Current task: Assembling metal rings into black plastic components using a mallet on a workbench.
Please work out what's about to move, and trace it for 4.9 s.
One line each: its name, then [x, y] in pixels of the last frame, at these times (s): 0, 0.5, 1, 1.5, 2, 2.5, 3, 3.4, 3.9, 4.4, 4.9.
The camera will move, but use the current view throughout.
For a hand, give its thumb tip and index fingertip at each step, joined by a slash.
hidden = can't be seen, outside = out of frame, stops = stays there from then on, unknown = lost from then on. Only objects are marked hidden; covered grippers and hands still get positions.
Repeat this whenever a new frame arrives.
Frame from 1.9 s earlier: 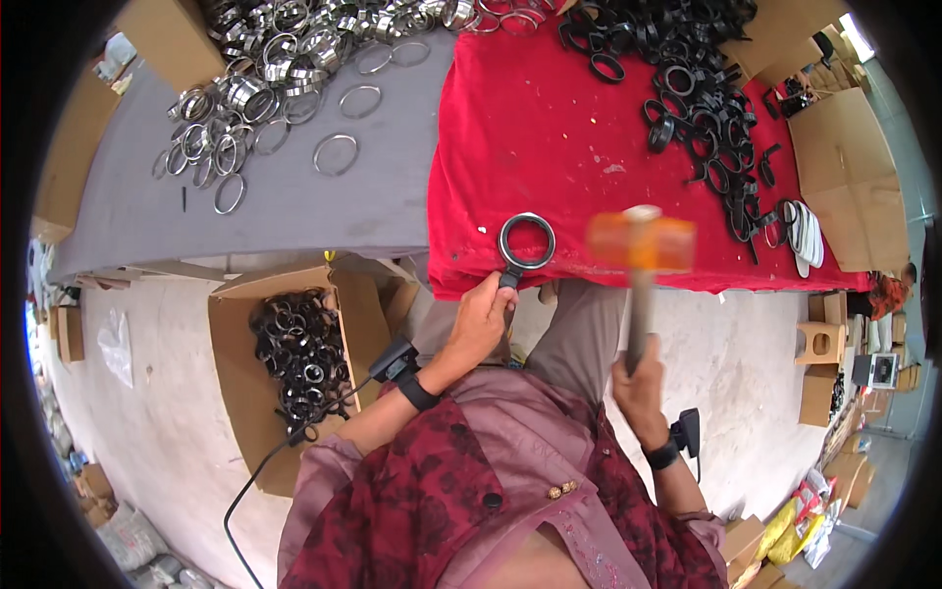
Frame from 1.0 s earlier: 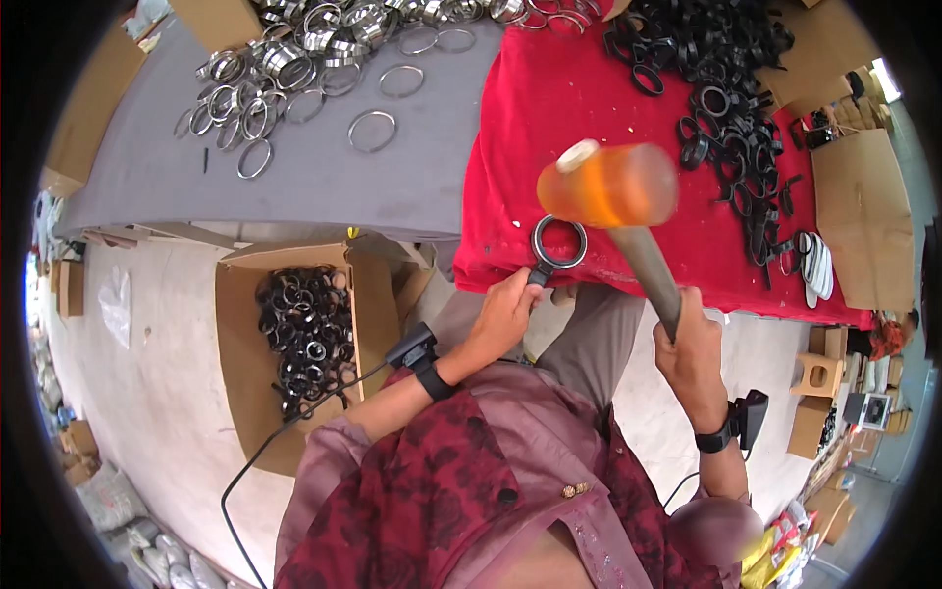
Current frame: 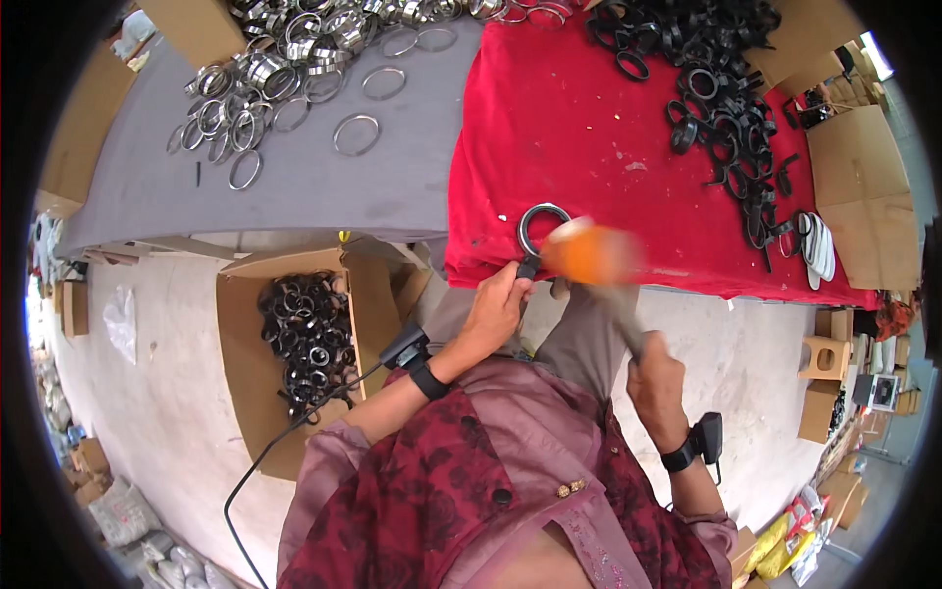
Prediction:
orange-headed mallet: [608, 283] [679, 257] [594, 197] [597, 192] [641, 165] [652, 160] stops
black plastic ring holder: [683, 135] [683, 135] [683, 135] [683, 135] [683, 135] [698, 127] [558, 201] [565, 197] stops
shiny metal ring: [384, 82] [384, 82] [384, 82] [384, 82] [384, 82] [384, 82] [379, 85] [426, 75] [525, 192] [522, 242] [510, 247]
left hand: [527, 274]/[521, 285] [522, 273]/[516, 283] [516, 275]/[514, 285] [345, 336]/[350, 325] [439, 271]/[435, 246] [496, 236]/[507, 215] [379, 111]/[376, 94] [405, 88]/[398, 94] [486, 221]/[477, 218] [485, 263]/[472, 259] [466, 262]/[470, 261]
right hand: [637, 355]/[648, 339] [650, 341]/[666, 332] [638, 298]/[645, 275] [628, 282]/[632, 257] [666, 229]/[679, 214] [698, 126]/[701, 122] [564, 226]/[574, 190] [591, 184]/[595, 149] [529, 248]/[569, 158] [544, 265]/[559, 208] [514, 283]/[544, 207]

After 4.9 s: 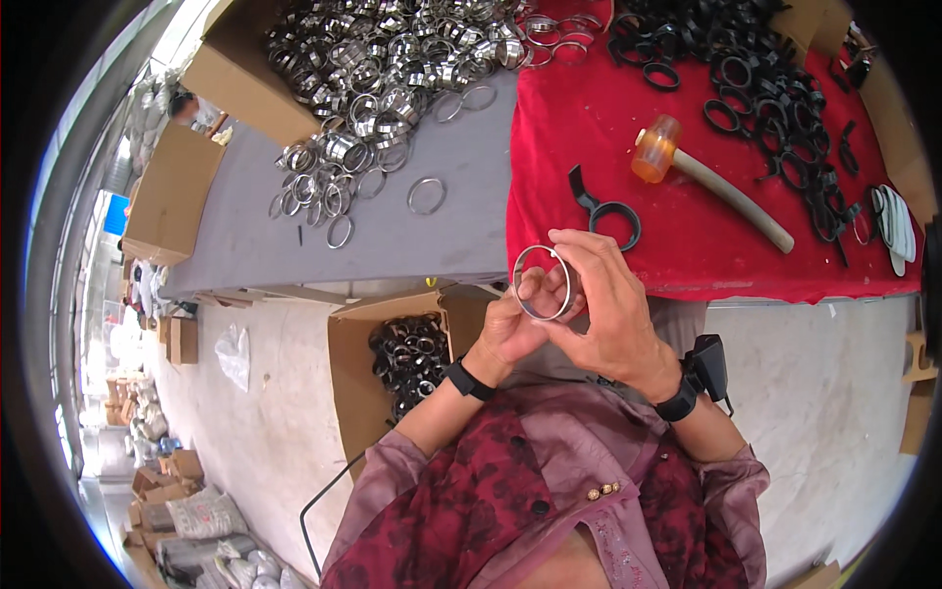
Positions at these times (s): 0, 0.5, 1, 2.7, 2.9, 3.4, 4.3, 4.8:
black plastic ring holder: [611, 224] [611, 224] [611, 224] [633, 237] [651, 246] [665, 289] [656, 310] [653, 312]
shiny metal ring: [542, 281] [573, 268] [568, 290] [590, 263] [616, 262] [656, 294] [656, 313] [654, 315]
left hand: [513, 297]/[521, 296] [571, 283]/[574, 265] [567, 305]/[578, 280] [596, 296]/[589, 224] [614, 299]/[607, 224] [653, 335]/[657, 250] [640, 347]/[663, 274] [632, 343]/[665, 276]
right hand: [554, 313]/[558, 244] [577, 288]/[591, 253] [559, 317]/[573, 296] [663, 243]/[652, 213] [671, 262]/[668, 233] [675, 301]/[667, 270] [667, 319]/[662, 291] [668, 324]/[663, 296]

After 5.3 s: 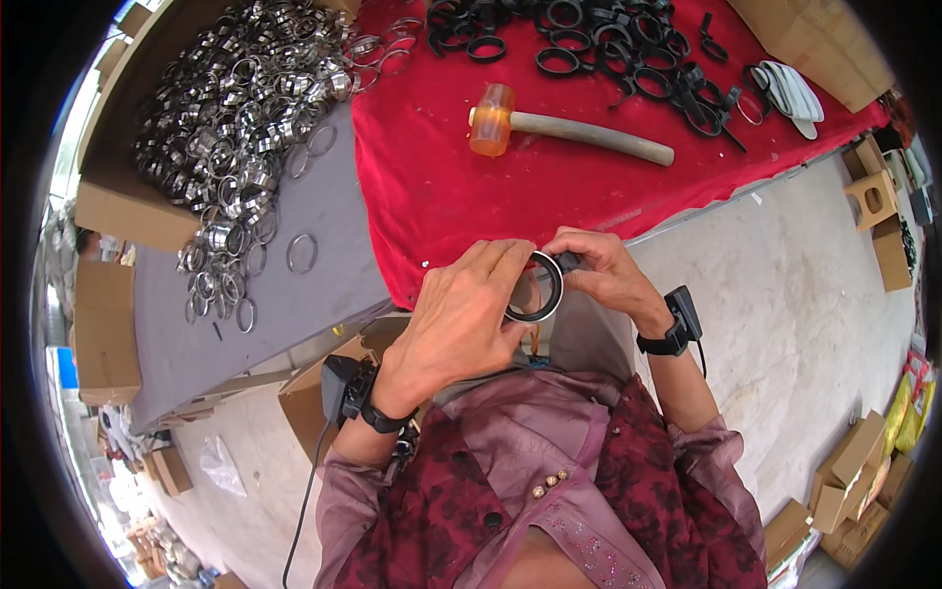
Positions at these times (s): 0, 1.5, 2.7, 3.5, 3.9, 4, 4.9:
black plastic ring holder: [539, 280] [517, 292] [510, 286] [509, 292] [510, 281] [509, 264] [484, 255]
shiny metal ring: [528, 286] [515, 292] [509, 285] [508, 292] [508, 280] [506, 262] [484, 251]
left hand: [518, 322]/[523, 241] [485, 285]/[495, 270] [477, 279]/[493, 266] [479, 283]/[496, 274] [471, 274]/[491, 267] [462, 272]/[487, 258] [496, 308]/[503, 298]
right hand: [561, 285]/[543, 260] [542, 282]/[533, 278] [533, 279]/[537, 287] [528, 275]/[538, 296] [534, 266]/[534, 288] [537, 264]/[528, 271] [507, 304]/[506, 289]

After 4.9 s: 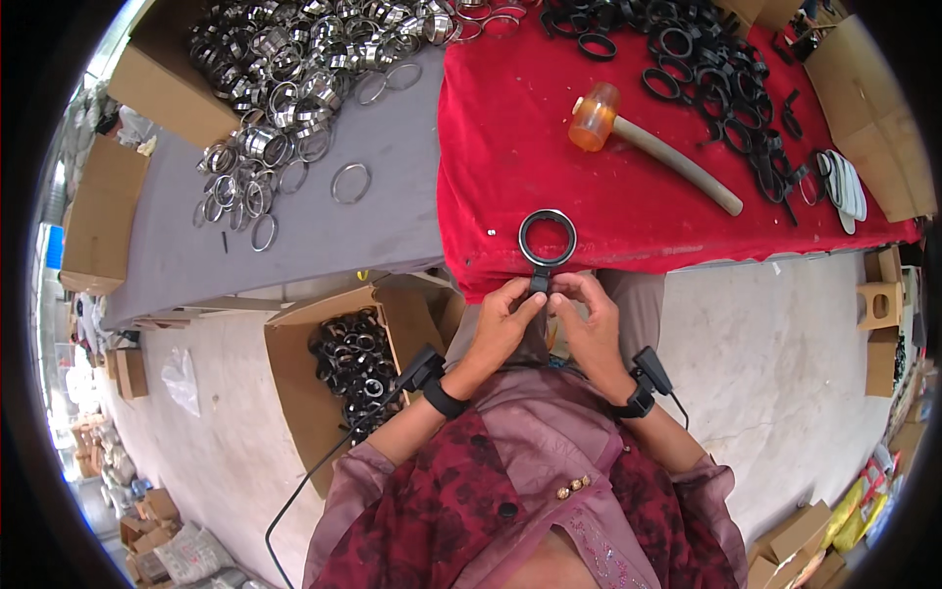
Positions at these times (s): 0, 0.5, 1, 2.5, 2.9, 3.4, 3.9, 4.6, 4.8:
orange-headed mallet: [640, 138] [634, 141] [649, 199] [601, 207] [626, 227] [624, 255] [660, 215] [637, 57] [573, 178]
right hand: [558, 296]/[560, 282] [670, 193]/[679, 163] [672, 312]/[680, 229] [648, 315]/[635, 238] [655, 334]/[657, 261] [658, 349]/[664, 279] [677, 333]/[688, 252] [673, 242]/[671, 135] [659, 285]/[627, 198]

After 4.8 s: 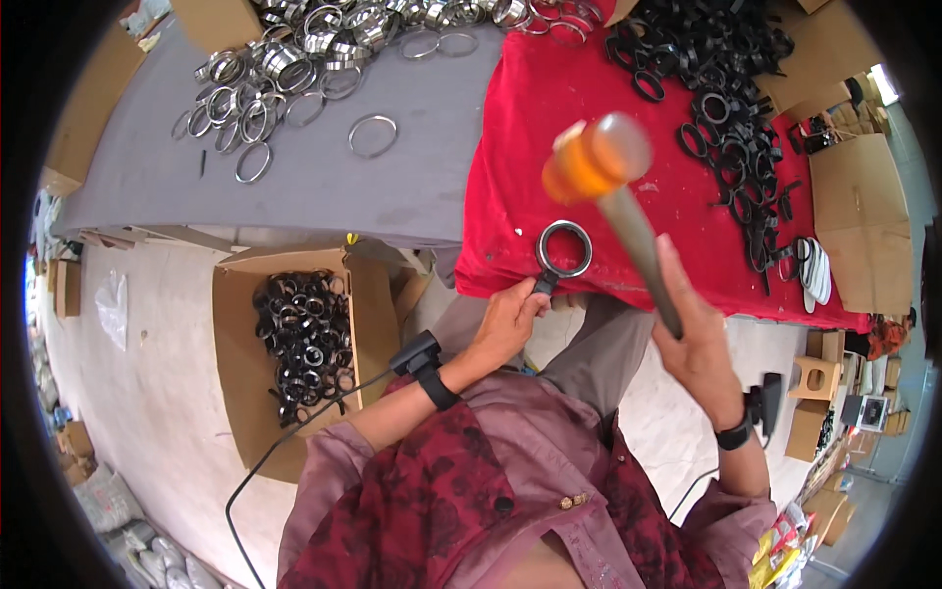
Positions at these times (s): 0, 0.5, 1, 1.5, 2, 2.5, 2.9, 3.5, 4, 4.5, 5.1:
orange-headed mallet: [620, 206] [661, 222] [778, 203] [782, 219] [632, 245] [630, 311] [750, 278] [621, 213] [661, 209] [666, 200] [666, 200]
black plastic ring holder: [564, 252] [558, 249] [556, 250] [556, 250] [557, 249] [554, 248] [553, 249] [561, 250] [519, 251] hidden hidden
shiny metal ring: [565, 249] [559, 246] [558, 247] [558, 247] [557, 246] [556, 246] [555, 246] [562, 247] [520, 247] hidden hidden
left hand: [537, 294]/[537, 306] [536, 291]/[534, 302] [533, 290]/[532, 301] [534, 289]/[530, 299] [535, 291]/[530, 299] [531, 289]/[528, 299] [532, 290]/[528, 300] [538, 291]/[535, 298] [492, 296]/[498, 307] [323, 346]/[311, 334] [368, 176]/[338, 134]
right hand: [667, 321]/[670, 241] [669, 350]/[685, 274] [711, 336]/[769, 266] [700, 333]/[747, 268] [662, 327]/[684, 251] [621, 389]/[663, 343] [656, 353]/[717, 312] [665, 320]/[658, 233] [664, 281]/[673, 227] [673, 188]/[685, 165] [707, 165]/[716, 153]

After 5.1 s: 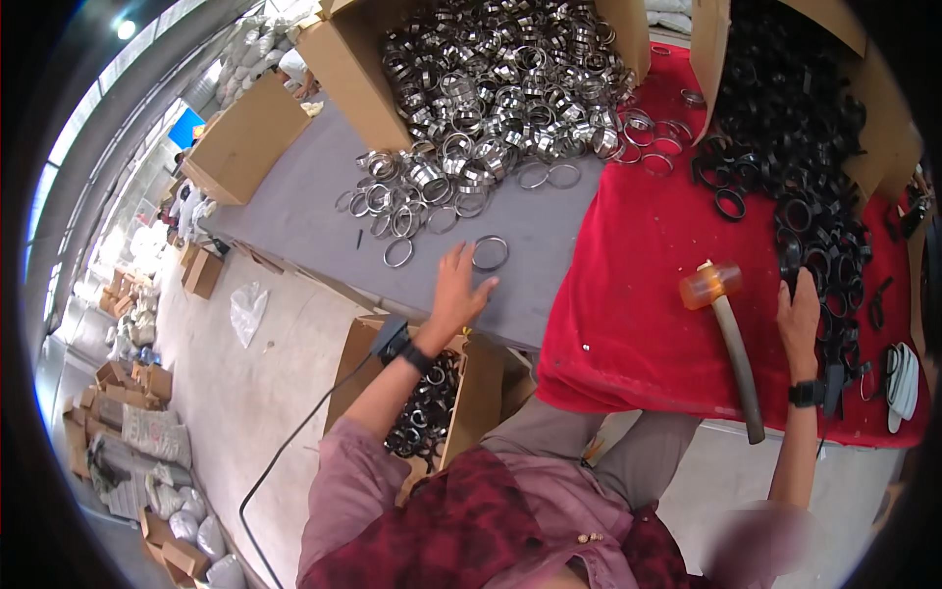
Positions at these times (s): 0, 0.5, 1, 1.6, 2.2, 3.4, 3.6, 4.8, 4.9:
shiny metal ring: [490, 253] [510, 261] [545, 316] [599, 360] [593, 397] [580, 393] [585, 384] [645, 434] [652, 446]
black plastic ring holder: [795, 274] [637, 337] [644, 341] [643, 352] [643, 352] [608, 364] [612, 360] [641, 428] [642, 434]
left hand: [491, 282]/[471, 244] [518, 294]/[482, 215] [547, 343]/[522, 283] [604, 395]/[596, 320] [583, 424]/[598, 361] [582, 424]/[582, 356] [586, 415]/[587, 347] [633, 462]/[662, 388] [637, 471]/[671, 403]
right hand: [786, 286]/[794, 272] [651, 370]/[651, 326] [672, 358]/[666, 324] [605, 400]/[637, 334] [589, 428]/[618, 370] [649, 374]/[638, 341] [642, 363]/[621, 331] [685, 403]/[661, 422] [687, 407]/[662, 423]

